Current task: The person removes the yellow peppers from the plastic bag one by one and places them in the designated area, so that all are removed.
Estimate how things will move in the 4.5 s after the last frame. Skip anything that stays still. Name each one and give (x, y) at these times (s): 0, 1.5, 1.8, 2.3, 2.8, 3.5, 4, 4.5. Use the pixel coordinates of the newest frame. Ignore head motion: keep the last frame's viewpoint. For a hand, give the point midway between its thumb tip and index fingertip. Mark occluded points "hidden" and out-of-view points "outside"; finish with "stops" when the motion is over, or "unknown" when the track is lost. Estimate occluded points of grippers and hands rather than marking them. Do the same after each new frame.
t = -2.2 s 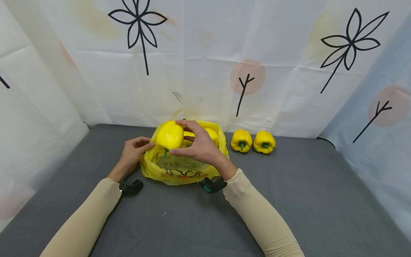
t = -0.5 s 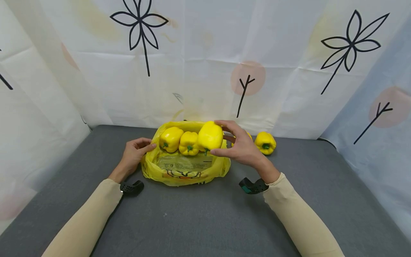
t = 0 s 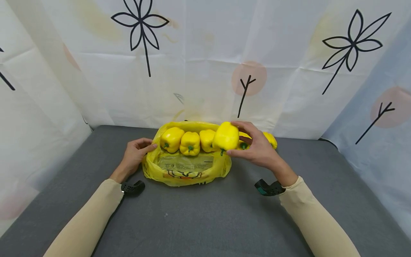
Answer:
yellow bell pepper: (226, 137) (262, 132) (268, 131) (283, 128) (298, 131) (296, 145) (293, 148) (291, 147)
right hand: (228, 138) (266, 130) (273, 128) (290, 126) (306, 128) (302, 140) (298, 143) (297, 141)

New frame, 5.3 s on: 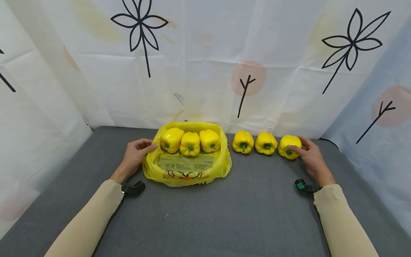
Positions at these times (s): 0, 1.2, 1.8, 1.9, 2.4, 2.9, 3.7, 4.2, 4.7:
right hand: (295, 139) (294, 139) (297, 136) (298, 135) (301, 131) (298, 124) (280, 123) (257, 124) (235, 126)

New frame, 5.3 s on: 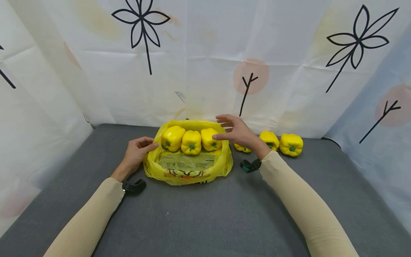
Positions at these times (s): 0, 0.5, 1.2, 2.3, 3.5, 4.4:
yellow bell pepper: (211, 139) (211, 139) (210, 137) (213, 134) (238, 136) (249, 149)
right hand: (214, 127) (207, 130) (206, 132) (208, 132) (235, 132) (247, 143)

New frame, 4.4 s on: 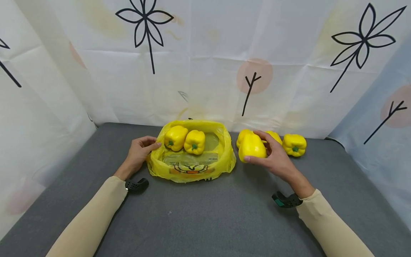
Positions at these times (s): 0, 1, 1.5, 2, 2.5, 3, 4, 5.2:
yellow bell pepper: (252, 148) (250, 162) (250, 164) (249, 162) (250, 161) stops
right hand: (250, 143) (246, 156) (246, 156) (246, 156) (247, 155) (248, 153) (251, 145) (232, 129)

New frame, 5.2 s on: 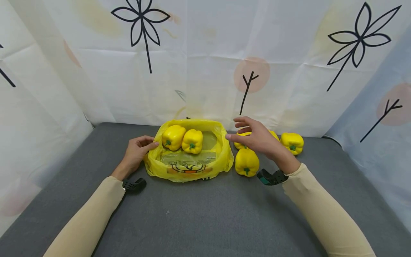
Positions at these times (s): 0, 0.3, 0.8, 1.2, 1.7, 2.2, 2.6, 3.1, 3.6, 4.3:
right hand: (230, 128) (222, 125) (208, 122) (200, 123) (195, 127) (194, 129) (191, 132) (190, 134) (188, 133) (187, 130)

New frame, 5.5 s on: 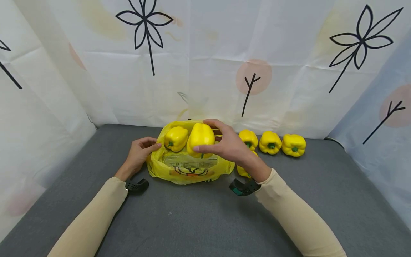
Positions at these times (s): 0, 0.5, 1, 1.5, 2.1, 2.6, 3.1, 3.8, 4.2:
yellow bell pepper: (201, 141) (214, 142) (228, 144) (243, 142) (258, 142) (270, 143) (275, 148) (279, 158) (277, 160)
right hand: (198, 134) (212, 135) (227, 138) (242, 136) (258, 135) (270, 137) (276, 141) (280, 151) (277, 154)

